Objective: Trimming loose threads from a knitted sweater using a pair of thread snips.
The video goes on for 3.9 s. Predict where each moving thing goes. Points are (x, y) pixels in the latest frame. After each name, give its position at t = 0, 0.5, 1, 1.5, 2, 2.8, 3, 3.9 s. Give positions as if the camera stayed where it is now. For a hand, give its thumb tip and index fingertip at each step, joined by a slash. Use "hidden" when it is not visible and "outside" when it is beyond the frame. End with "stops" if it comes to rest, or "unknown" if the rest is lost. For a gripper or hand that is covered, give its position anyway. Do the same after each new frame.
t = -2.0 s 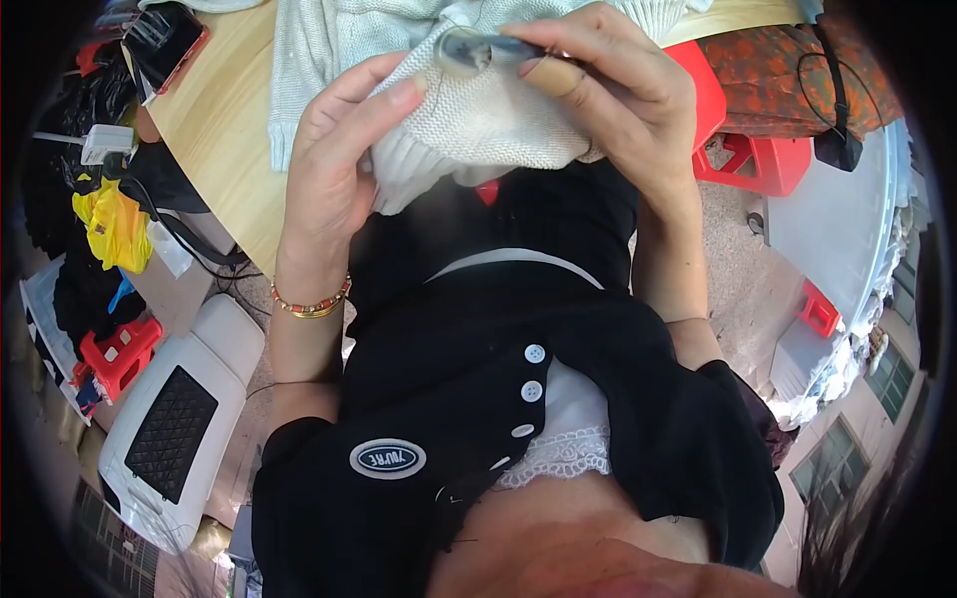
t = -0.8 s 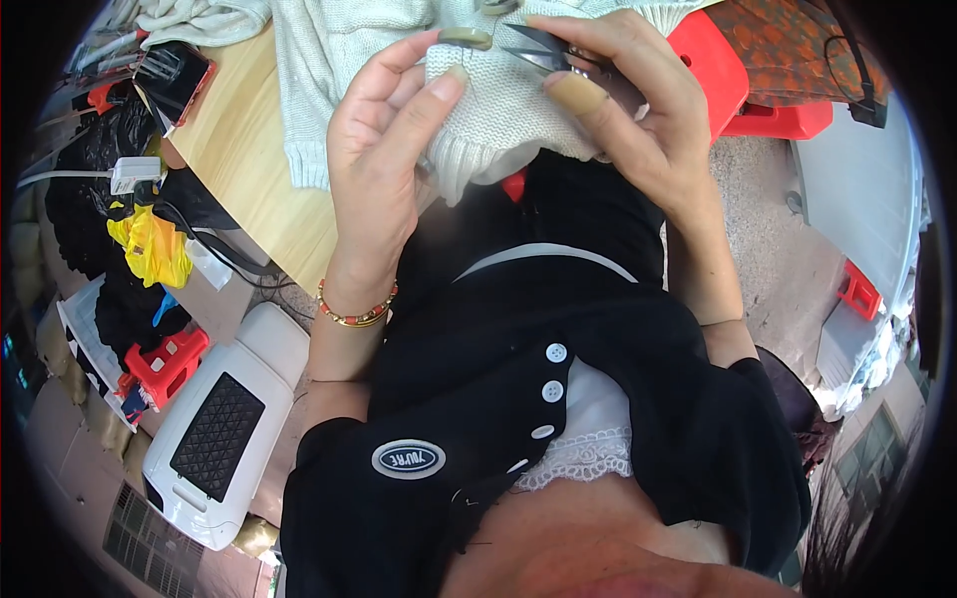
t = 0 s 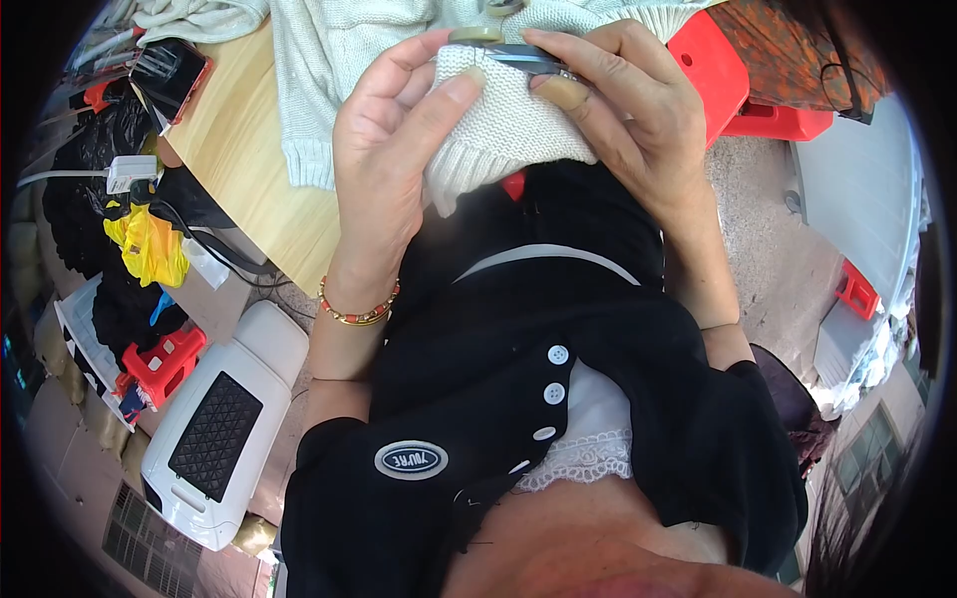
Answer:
cream knitted buttoned sweater: (471, 87) (476, 88) (476, 89) (475, 92) (476, 88) (473, 115) (470, 122) (456, 98)
left hand: (462, 86)/(457, 33) (482, 89)/(465, 34) (487, 93)/(471, 33) (496, 93)/(473, 35) (518, 101)/(482, 39) (391, 127)/(412, 68) (425, 152)/(414, 80) (470, 147)/(480, 101)
right hand: (541, 93)/(526, 37) (539, 94)/(529, 36) (547, 93)/(533, 37) (544, 96)/(532, 39) (546, 97)/(532, 43) (540, 36)/(545, 1) (532, 23)/outside outside

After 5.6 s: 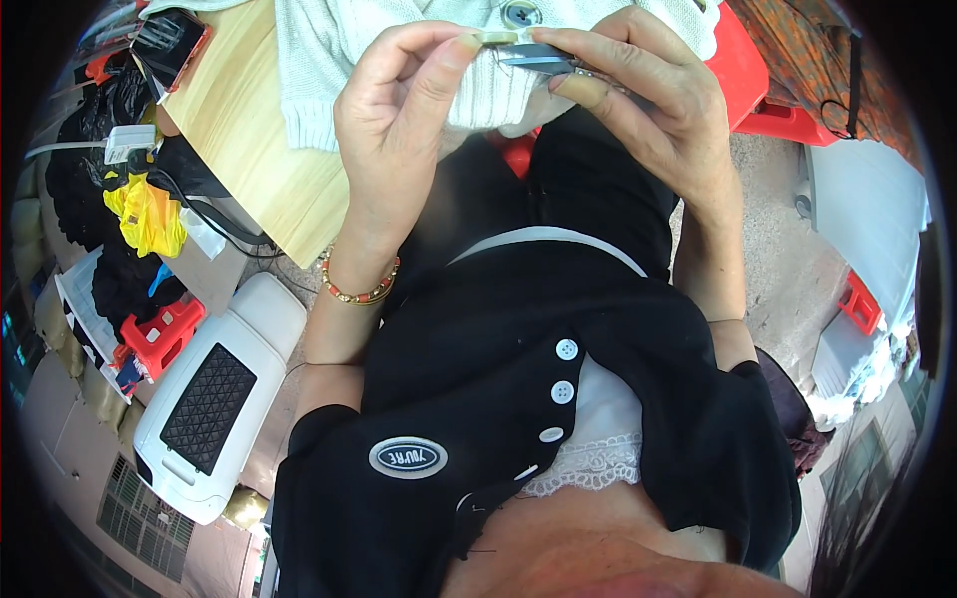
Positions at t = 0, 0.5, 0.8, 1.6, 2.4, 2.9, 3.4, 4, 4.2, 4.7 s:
metal thread snips: (547, 60) (547, 60) (547, 58) (554, 83) outside hidden (652, 86) (665, 152) (654, 164) (506, 23)
cream knitted buttoned sweater: hidden (487, 46) (491, 45) (497, 36) (484, 35) outside (458, 24) (462, 29) (456, 28) (440, 5)
right hand: (563, 97)/(543, 27) (564, 95)/(549, 29) (562, 90)/(546, 29) (568, 103)/(545, 56) outside unknown

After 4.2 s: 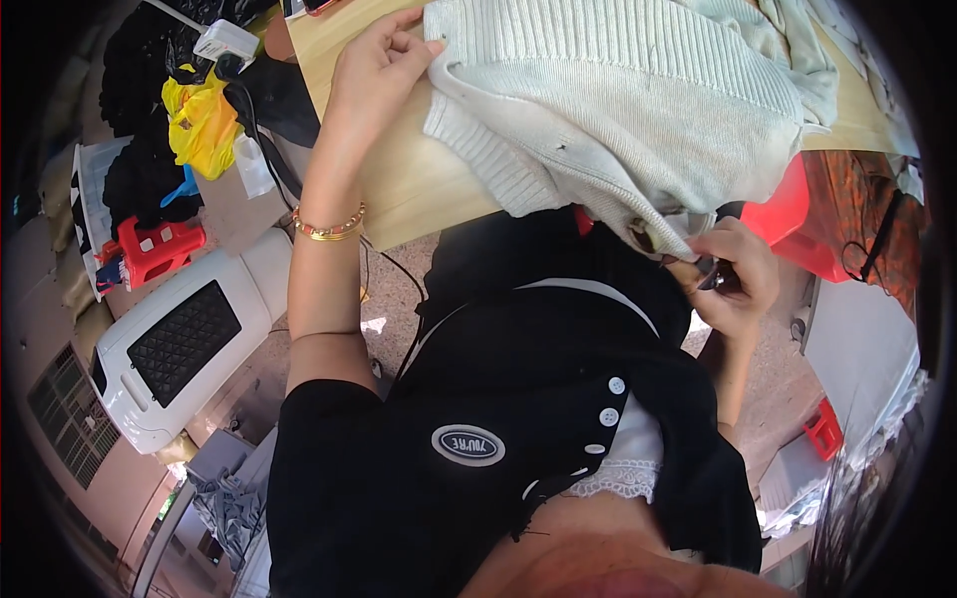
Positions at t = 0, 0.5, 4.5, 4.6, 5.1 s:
metal thread snips: (715, 275) (679, 141) (789, 254) (780, 217) (743, 178)
cream knitted buttoned sweater: (613, 105) (623, 87) (729, 106) (688, 67) (703, 32)
left hand: (432, 41)/(426, 20) (444, 32)/(475, 18) unknown
right hand: (670, 267)/(690, 244) (647, 162)/(655, 98) (746, 251)/(831, 176) (740, 203)/(818, 151) (731, 168)/(738, 145)

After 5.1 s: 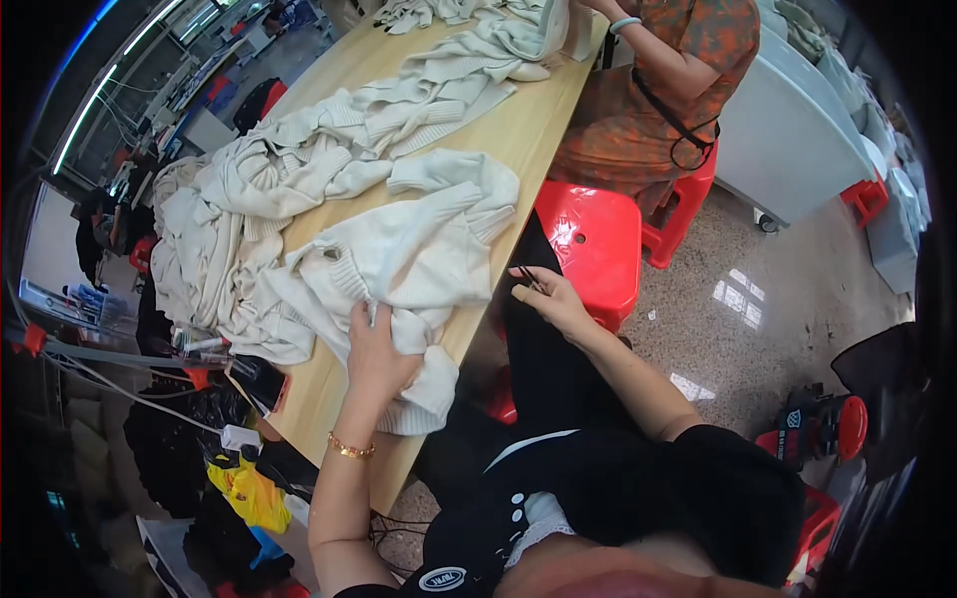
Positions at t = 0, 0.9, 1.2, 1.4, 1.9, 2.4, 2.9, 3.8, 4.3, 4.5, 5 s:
metal thread snips: (532, 281) (644, 271) (642, 283) (643, 286) (631, 271) (639, 257) (640, 263) (611, 250) (576, 251) (553, 270) (528, 274)
cream knitted buttoned sweater: hidden hidden hidden (282, 191) (269, 205) (304, 214) (340, 263) (329, 346) (354, 345) (371, 358) (339, 387)
right hand: (516, 290)/(511, 270) (634, 274)/(634, 266) (629, 287)/(630, 278) (631, 290)/(631, 280) (616, 275)/(617, 265) (628, 265)/(630, 253) (624, 265)/(625, 255) (597, 259)/(597, 245) (560, 257)/(556, 237) (540, 277)/(530, 260) (513, 285)/(501, 269)

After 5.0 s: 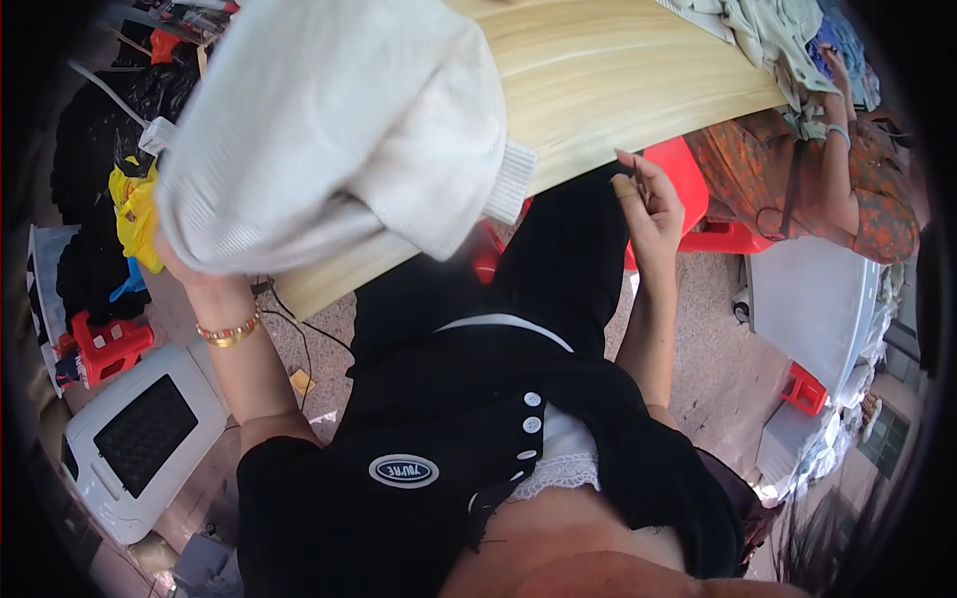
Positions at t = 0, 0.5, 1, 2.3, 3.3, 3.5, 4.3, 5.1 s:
metal thread snips: (640, 185) (627, 178) (659, 180) hidden hidden hidden (588, 141) (577, 186)
cream knitted buttoned sweater: (351, 135) (409, 137) (415, 117) (461, 150) (407, 188) (389, 197) (391, 219) (403, 205)
left hand: (164, 209)/(196, 150) (416, 126)/(428, 98) outside (316, 135)/(357, 101) (313, 226)/(296, 163) (257, 228)/(250, 158) (301, 215)/(284, 198) (362, 195)/(365, 163)
right hand: (616, 179)/(619, 155) (603, 174)/(602, 150) (635, 180)/(639, 157) (622, 324)/(639, 265) (432, 12)/(444, 29) outside/(529, 27) (537, 146)/(537, 128) (523, 195)/(520, 152)

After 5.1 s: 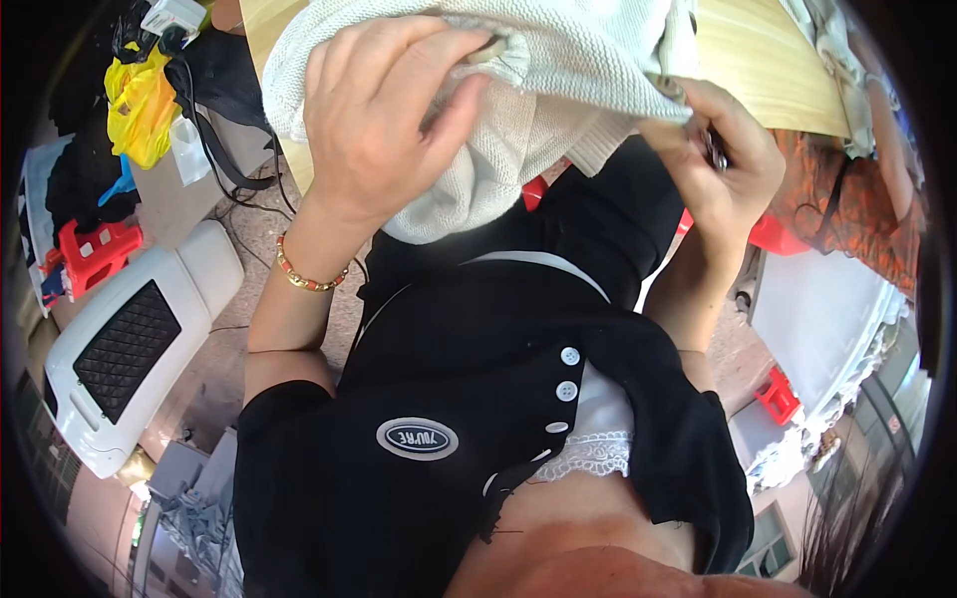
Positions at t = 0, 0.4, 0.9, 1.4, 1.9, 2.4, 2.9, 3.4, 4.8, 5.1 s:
metal thread snips: (712, 147) (570, 223) (594, 49) (550, 42) (537, 47) (527, 53) (531, 60) (530, 62) (555, 71) (575, 87)
cream knitted buttoned sweater: (493, 97) (477, 75) (464, 70) (467, 74) (461, 83) (465, 92) (478, 98) (471, 98) (455, 74) (463, 94)
left hand: (448, 72)/(473, 31) (373, 71)/(387, 2) (405, 67)/(419, 7) (402, 72)/(419, 21) (422, 74)/(414, 16) (426, 78)/(424, 26) (441, 86)/(439, 35) (435, 81)/(433, 28) (265, 68)/(242, 6) (365, 96)/(380, 44)
right hand: (644, 130)/(662, 85) (571, 201)/(519, 156) (565, 90)/(553, 9) (537, 81)/(530, 4) (539, 89)/(529, 14) (530, 100)/(507, 22) (541, 104)/(517, 33) (533, 104)/(515, 35) (551, 95)/(525, 31) (579, 98)/(563, 57)

